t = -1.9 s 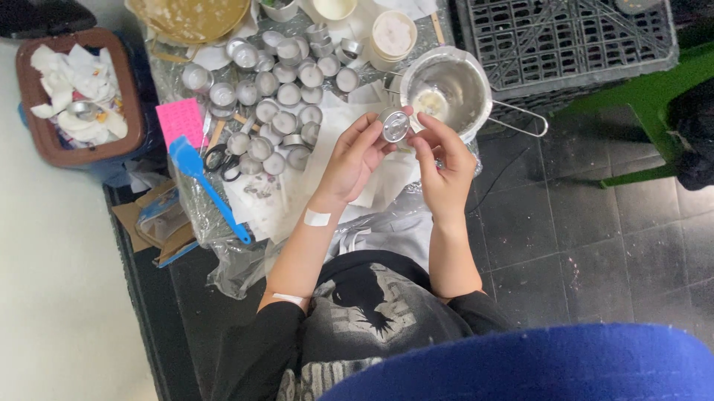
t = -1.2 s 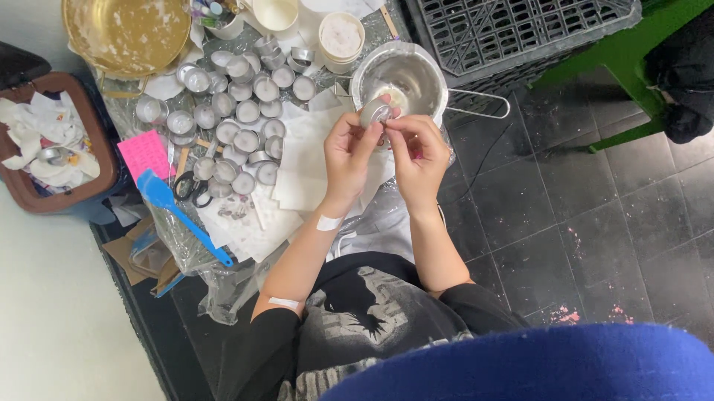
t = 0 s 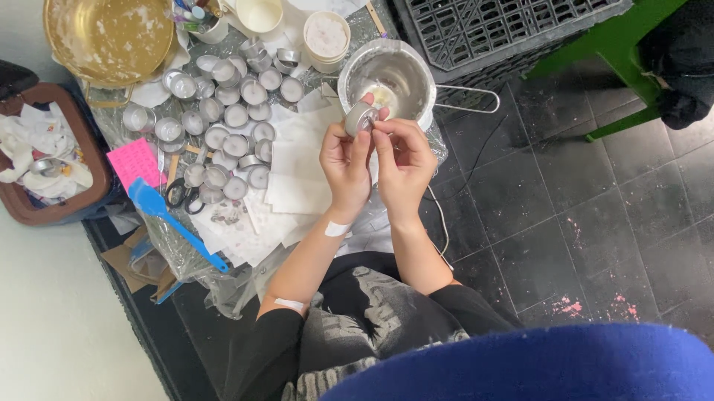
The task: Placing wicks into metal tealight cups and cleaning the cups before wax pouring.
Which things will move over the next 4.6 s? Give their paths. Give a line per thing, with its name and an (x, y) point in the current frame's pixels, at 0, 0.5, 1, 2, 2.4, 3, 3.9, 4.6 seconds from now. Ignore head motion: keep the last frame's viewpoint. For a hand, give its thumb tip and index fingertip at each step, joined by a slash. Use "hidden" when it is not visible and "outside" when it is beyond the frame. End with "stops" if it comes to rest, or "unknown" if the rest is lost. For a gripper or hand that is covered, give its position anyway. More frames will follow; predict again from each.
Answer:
metal tealight cup: (359, 118) (357, 126) (360, 134) (364, 131) (370, 129) (341, 124) (335, 160) (315, 165)
left hand: (362, 133)/(362, 138) (361, 138)/(361, 143) (364, 145)/(367, 142) (369, 146)/(369, 148) (373, 147)/(374, 144) (322, 135)/(341, 113) (346, 183)/(337, 138) (299, 168)/(318, 159)
right hand: (376, 131)/(379, 124) (372, 136)/(376, 131) (379, 137)/(385, 133) (380, 141)/(384, 137) (392, 136)/(396, 134) (404, 90)/(417, 94) (410, 91)/(409, 86) (364, 159)/(362, 151)

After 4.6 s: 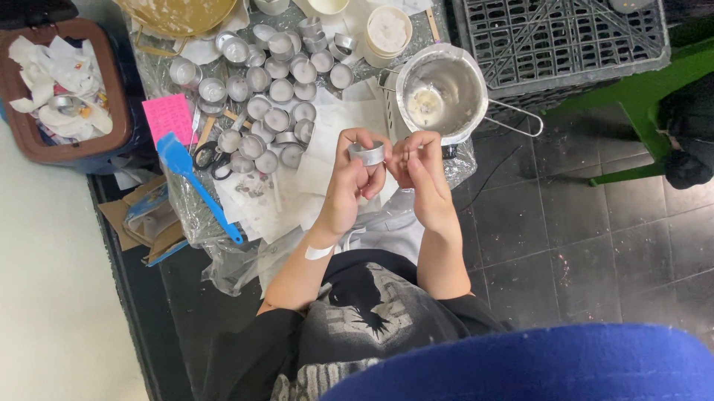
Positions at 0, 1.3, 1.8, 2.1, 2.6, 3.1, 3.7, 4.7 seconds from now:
metal tealight cup: (366, 153) (363, 162) (367, 167) stops
left hand: (352, 152)/(368, 148) (377, 172)/(361, 166) (383, 180)/(366, 172) (380, 179)/(361, 171) (374, 184)/(364, 171) (378, 183)/(366, 170) (368, 186)/(361, 170) (365, 181)/(365, 165)
right hand: (411, 156)/(411, 148) (387, 179)/(392, 174) (394, 178)/(398, 173) (390, 184)/(394, 178) stops

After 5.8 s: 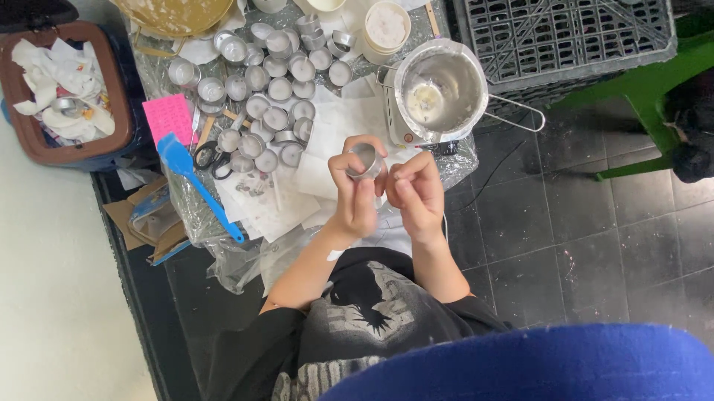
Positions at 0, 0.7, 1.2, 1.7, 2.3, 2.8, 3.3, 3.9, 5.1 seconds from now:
metal tealight cup: (364, 160) (340, 149) (334, 137) (336, 136) (338, 141) (331, 147) (364, 146) hidden (370, 154)
white paper towel: (326, 147) (326, 147) (326, 147) (326, 147) (326, 147) (348, 131) (335, 124) (324, 153) (362, 146)
left hand: (371, 178)/(362, 167) (312, 136)/(327, 137) (314, 130)/(338, 125) (316, 128)/(346, 126) (308, 134)/(335, 121) (307, 139)/(326, 137) (374, 158)/(360, 157) (378, 171)/(376, 153) (378, 174)/(373, 156)
right hand: (400, 181)/(403, 176) (445, 89)/(454, 84) (460, 79)/(456, 79) (447, 85)/(455, 81) (441, 94)/(453, 75) (356, 155)/(367, 129) (399, 153)/(394, 133) (375, 175)/(363, 157) (387, 158)/(387, 140)

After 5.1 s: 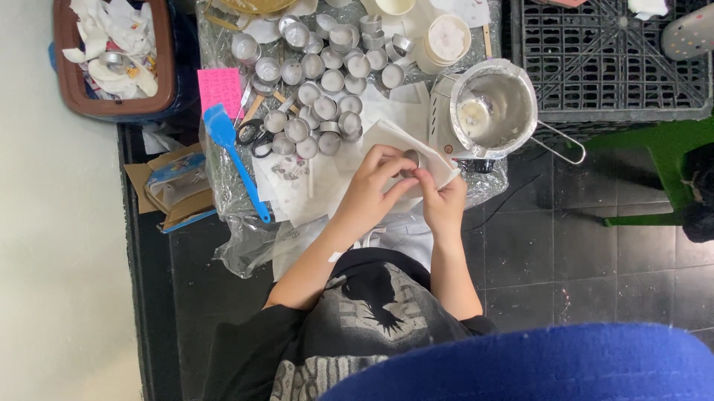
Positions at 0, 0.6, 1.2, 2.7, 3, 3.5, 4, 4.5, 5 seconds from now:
metal tealight cup: hidden hidden hidden (500, 164) (502, 164) (503, 168) (442, 153) (355, 173) (351, 173)
white paper towel: (404, 154) (381, 160) stops
left hand: (413, 184)/(412, 165) (319, 123)/(291, 93) (357, 127)/(358, 116) (468, 181)/(483, 148) (468, 179)/(484, 148) (470, 181)/(484, 150) (424, 166)/(419, 134) (359, 183)/(344, 158) (326, 129)/(321, 119)
right hand: (421, 170)/(424, 152) (397, 161)/(435, 135) (403, 168)/(392, 153) (490, 158)/(493, 154) (491, 158)/(494, 153) (489, 160)/(493, 155) (512, 146)/(515, 144) (540, 130)/(529, 124) (528, 152)/(521, 144)

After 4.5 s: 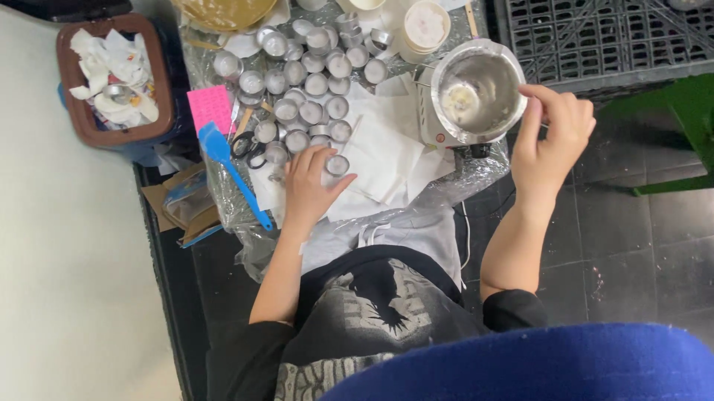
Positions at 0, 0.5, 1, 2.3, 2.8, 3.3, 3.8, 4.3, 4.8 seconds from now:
metal tealight cup: hidden hidden (349, 139) (377, 178) (377, 175) (406, 167) (424, 152) (483, 102) (479, 103)
small thin metal pin: hidden hidden (397, 138) (391, 165) (390, 159) (418, 153) (463, 129) (504, 106) (499, 100)
left hand: (353, 176)/(334, 153) (314, 125)/(308, 117) (335, 151)/(338, 150) (384, 199)/(383, 157) (384, 192)/(380, 154) (413, 188)/(414, 149) (426, 171)/(437, 135) (482, 121)/(500, 76) (474, 123)/(494, 81)
right hand: (528, 102)/(516, 97) (517, 126)/(509, 119) (420, 143)/(402, 139) (404, 167)/(402, 158) (406, 161)/(400, 153) (432, 153)/(428, 148) (489, 135)/(490, 129) (515, 112)/(516, 108) (513, 107)/(514, 100)

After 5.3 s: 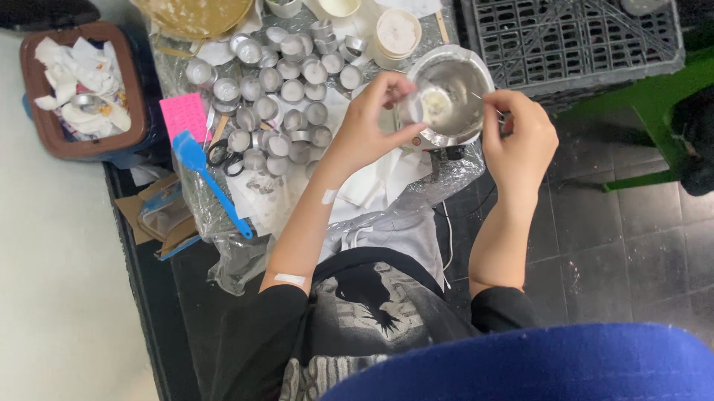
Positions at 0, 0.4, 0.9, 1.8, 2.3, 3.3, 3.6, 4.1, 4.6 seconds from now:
metal tealight cup: (413, 110) (269, 124) hidden hidden hidden hidden hidden hidden hidden
metal tealight cup: hidden hidden (293, 110) (321, 122) (385, 132) (422, 140) stops
small thin metal pin: (477, 97) (362, 158) (348, 157) (358, 122) (396, 143) (431, 144) stops
left hand: (423, 125)/(408, 88) (286, 136)/(261, 112) (303, 112)/(293, 91) (325, 137)/(314, 120) (369, 126)/(398, 108) (416, 130)/(436, 131) (419, 133)/(436, 132) stops
right hand: (488, 101)/(490, 98) (371, 164)/(371, 158) (355, 162)/(356, 159) (365, 136)/(360, 126) (399, 150)/(403, 142) (431, 150)/(436, 148) stops

